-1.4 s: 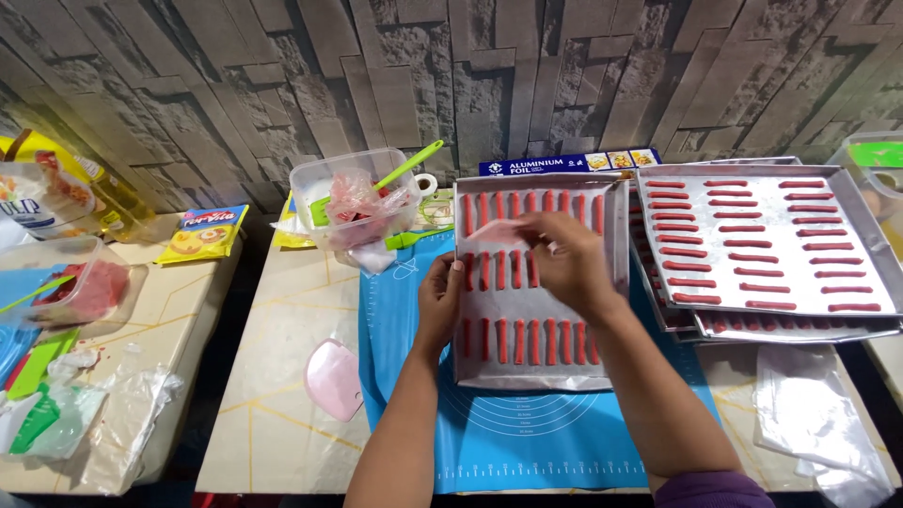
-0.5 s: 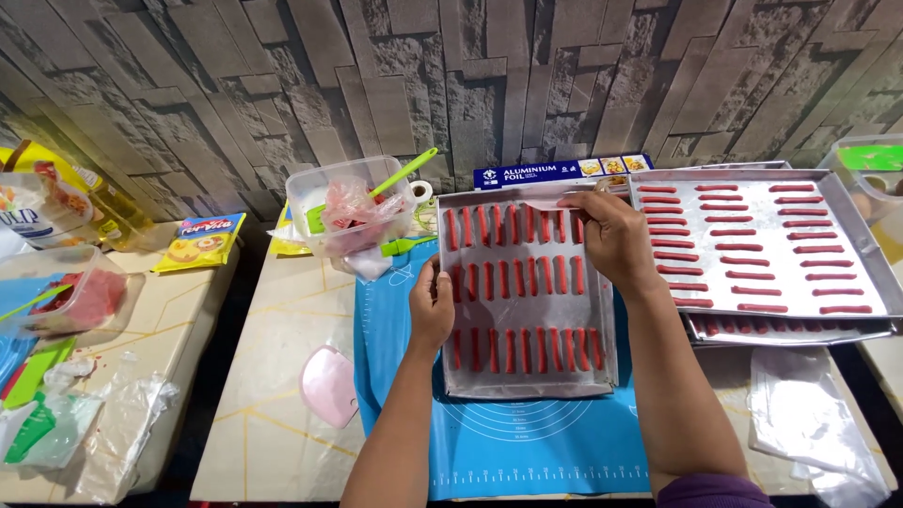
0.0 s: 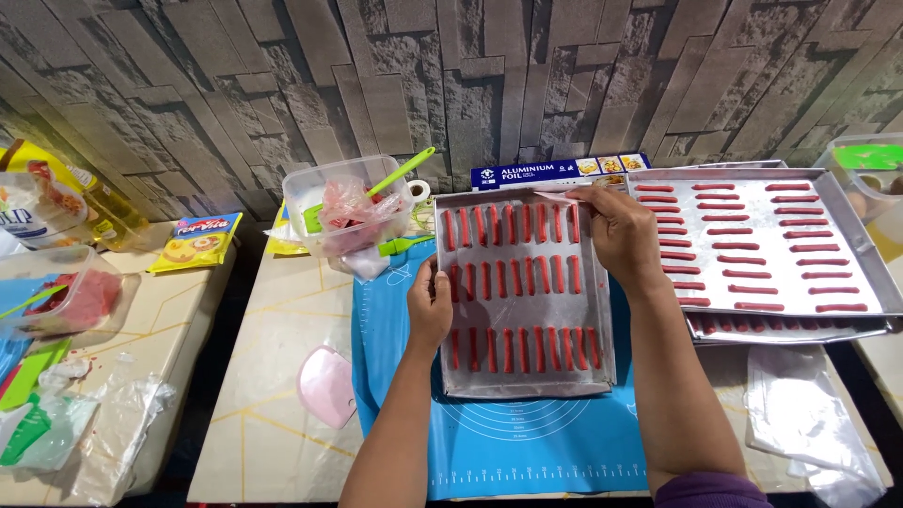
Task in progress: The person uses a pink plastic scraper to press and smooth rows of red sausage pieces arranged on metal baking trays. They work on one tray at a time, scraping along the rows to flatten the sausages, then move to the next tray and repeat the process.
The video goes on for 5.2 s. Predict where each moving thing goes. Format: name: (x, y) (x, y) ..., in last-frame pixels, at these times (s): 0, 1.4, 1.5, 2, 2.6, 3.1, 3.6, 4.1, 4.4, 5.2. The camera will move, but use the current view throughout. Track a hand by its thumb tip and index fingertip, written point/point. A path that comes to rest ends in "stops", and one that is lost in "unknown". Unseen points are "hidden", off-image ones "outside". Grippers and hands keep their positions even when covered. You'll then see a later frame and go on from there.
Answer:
metal baking tray with red sticks: (523, 291) (545, 300) (547, 301) (552, 304) (506, 276) (502, 273) (490, 266) (480, 258) stops
pink serrated plastic scraper: (562, 196) (506, 213) (504, 215) (494, 225) (551, 216) (529, 232) (540, 206) (569, 212) (546, 213) (526, 219)
left hand: (437, 276)/(446, 255) (456, 276)/(469, 252) (459, 277)/(471, 252) (465, 278)/(476, 255) (421, 263)/(427, 251) (419, 262)/(422, 250) (407, 264)/(413, 252) (399, 263)/(400, 252) stops
right hand: (594, 201)/(566, 197) (544, 217)/(514, 216) (544, 220)/(510, 218) (527, 226)/(500, 230) (574, 213)/(559, 212) (562, 232)/(535, 224) (563, 210)/(556, 204) (583, 204)/(585, 200) (555, 219)/(564, 211) (528, 229)/(533, 225)

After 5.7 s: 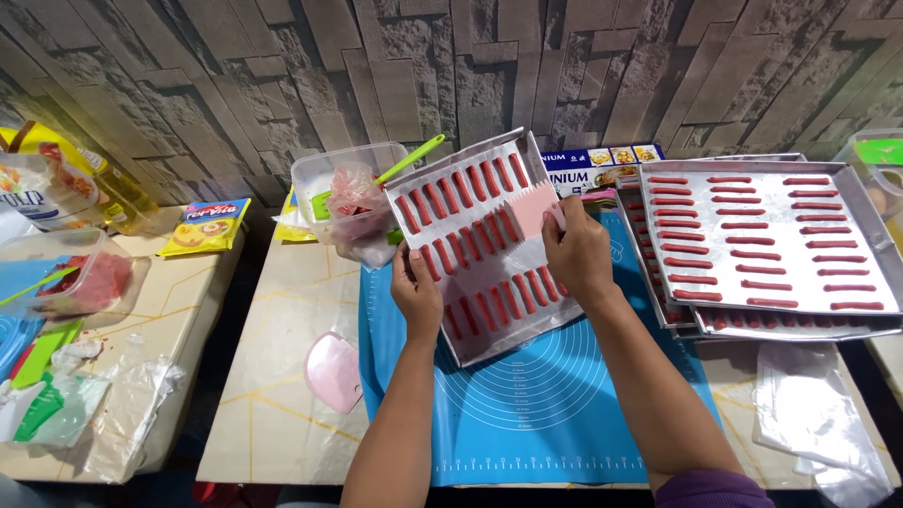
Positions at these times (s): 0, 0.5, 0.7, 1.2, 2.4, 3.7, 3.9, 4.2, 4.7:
pink serrated plastic scraper: (535, 210) (525, 213) (526, 216) (524, 217) (523, 217) (500, 233) (500, 234) (496, 238) (487, 241)
right hand: (545, 216)/(550, 211) (532, 222)/(536, 214) (532, 226)/(535, 217) (535, 223)/(540, 214) (532, 223)/(535, 220) (509, 241)/(514, 233) (506, 242)/(510, 233) (501, 246)/(505, 242) (492, 250)/(500, 250)

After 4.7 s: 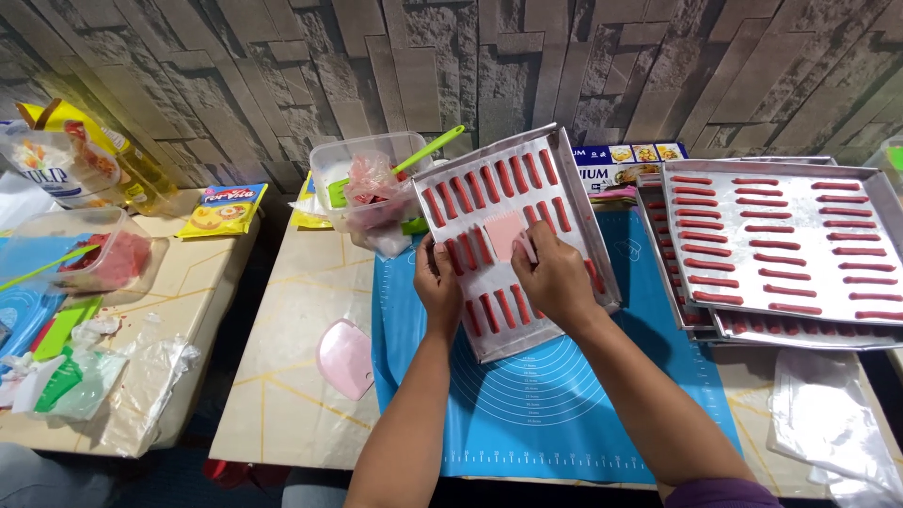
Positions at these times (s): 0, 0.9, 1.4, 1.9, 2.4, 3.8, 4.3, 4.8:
metal baking tray with red sticks: (516, 243) (524, 244) (526, 245) (529, 245) (531, 246) (537, 257) stops
pink serrated plastic scraper: (506, 236) (491, 247) (490, 250) (477, 259) (480, 259) (608, 184) (612, 180) (602, 175)
left hand: (436, 246)/(438, 233) (443, 252)/(446, 235) (445, 254)/(451, 236) (445, 256)/(452, 238) (447, 256)/(454, 237) (452, 250)/(454, 229) stops
right hand: (511, 245)/(519, 246) (499, 258)/(507, 259) (496, 261)/(505, 259) (478, 273)/(490, 268) (485, 271)/(494, 267) (621, 186)/(631, 191) (631, 184)/(633, 186) (640, 181)/(621, 182)

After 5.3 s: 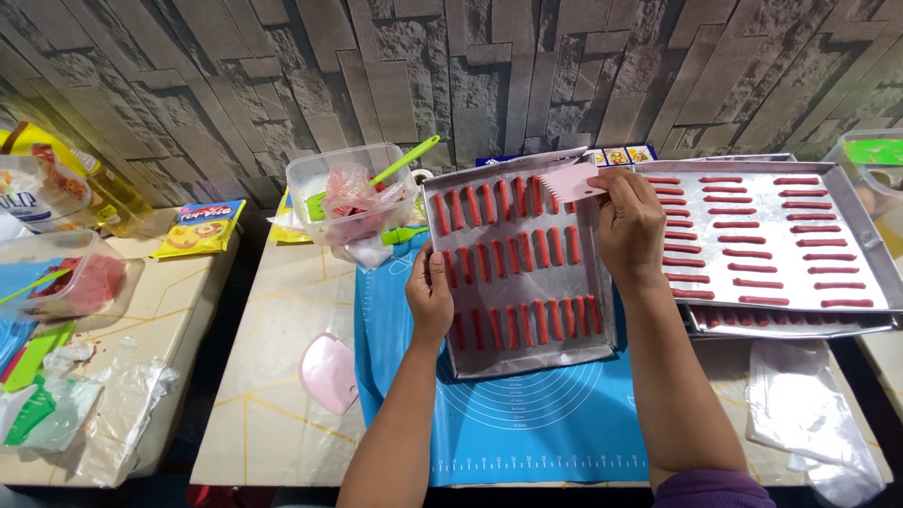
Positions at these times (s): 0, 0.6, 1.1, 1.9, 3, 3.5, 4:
pink serrated plastic scraper: (571, 182) (592, 178) (592, 180) (563, 166) (557, 172) (570, 210) (547, 219)
right hand: (610, 185)/(588, 187) (610, 188)/(621, 171) (614, 192)/(646, 154) (595, 181)/(586, 176) (593, 183)/(579, 180) (603, 198)/(592, 203) (585, 205)/(566, 204)

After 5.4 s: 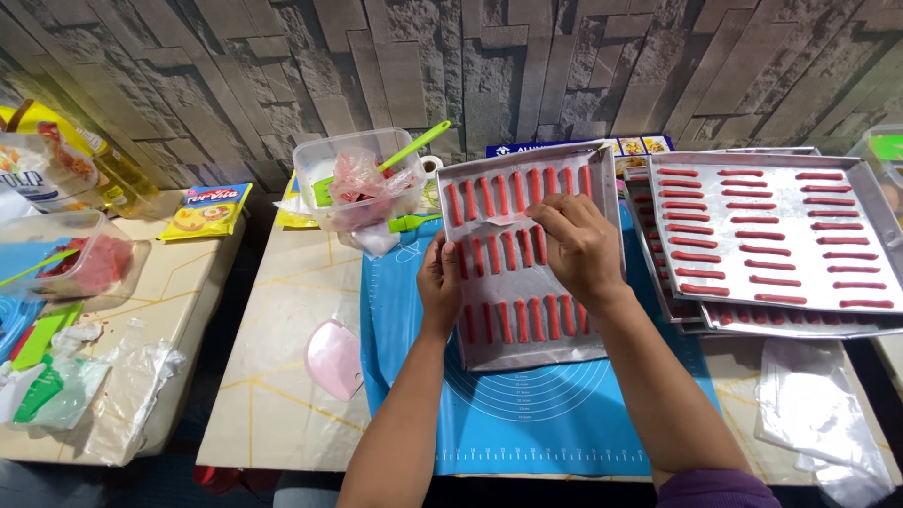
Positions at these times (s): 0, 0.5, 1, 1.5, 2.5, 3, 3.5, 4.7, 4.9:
metal baking tray with red sticks: (533, 255) (496, 240) stops
pink serrated plastic scraper: (505, 220) (542, 254) (578, 242) (582, 256) (571, 272) (576, 268) (561, 274) (551, 279) (552, 279)
left hand: (448, 244)/(453, 224) (417, 239)/(420, 224) stops
right hand: (541, 212)/(524, 216) (579, 255)/(562, 257) (600, 256)/(596, 256) (595, 263)/(601, 266) (579, 280)/(584, 287) (587, 276)/(593, 285) (573, 281)/(576, 290) (554, 288)/(557, 293) (553, 288)/(558, 292)

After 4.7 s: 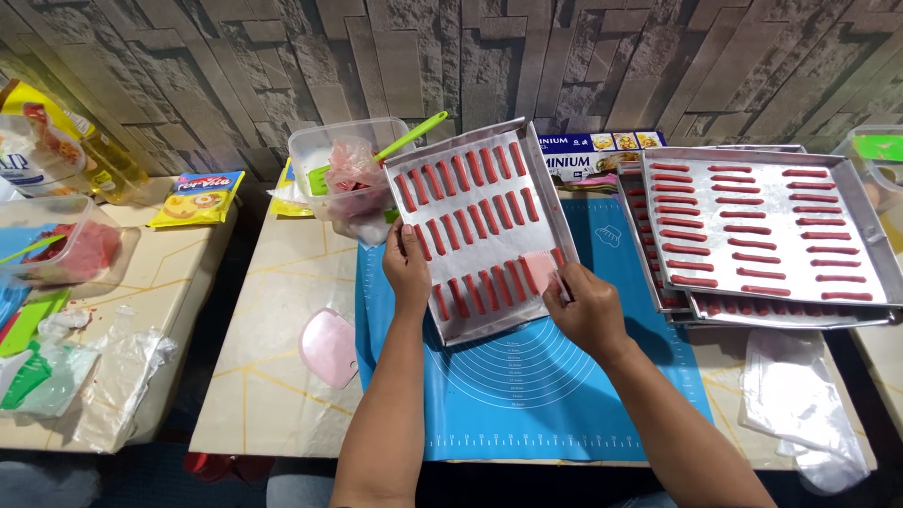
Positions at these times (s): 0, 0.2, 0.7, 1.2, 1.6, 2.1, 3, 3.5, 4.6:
metal baking tray with red sticks: (487, 231) (486, 230) (487, 230) (487, 230) (490, 230) (529, 274) (533, 301) stops
pink serrated plastic scraper: (542, 271) (543, 270) (545, 271) (532, 272) (528, 276) (575, 247) (505, 318) (349, 341) (299, 353)
wide metal baking tray with red sticks: (768, 226) (768, 226) (768, 226) (768, 226) (768, 226) (768, 226) (768, 226) (768, 226) (785, 215)
left hand: (408, 230)/(410, 218) (408, 229)/(409, 217) (409, 230)/(411, 217) (409, 229)/(409, 217) (409, 230)/(411, 217) (446, 235)/(445, 222) (383, 352)/(384, 322) (313, 348)/(315, 323) (368, 328)/(374, 310)
right hand: (545, 280)/(547, 285) (545, 280)/(549, 283) (549, 276)/(553, 279) (539, 278)/(543, 283) (526, 284)/(532, 283) (596, 255)/(595, 255) (531, 328)/(530, 303) (578, 377)/(569, 353) (765, 283)/(762, 282)

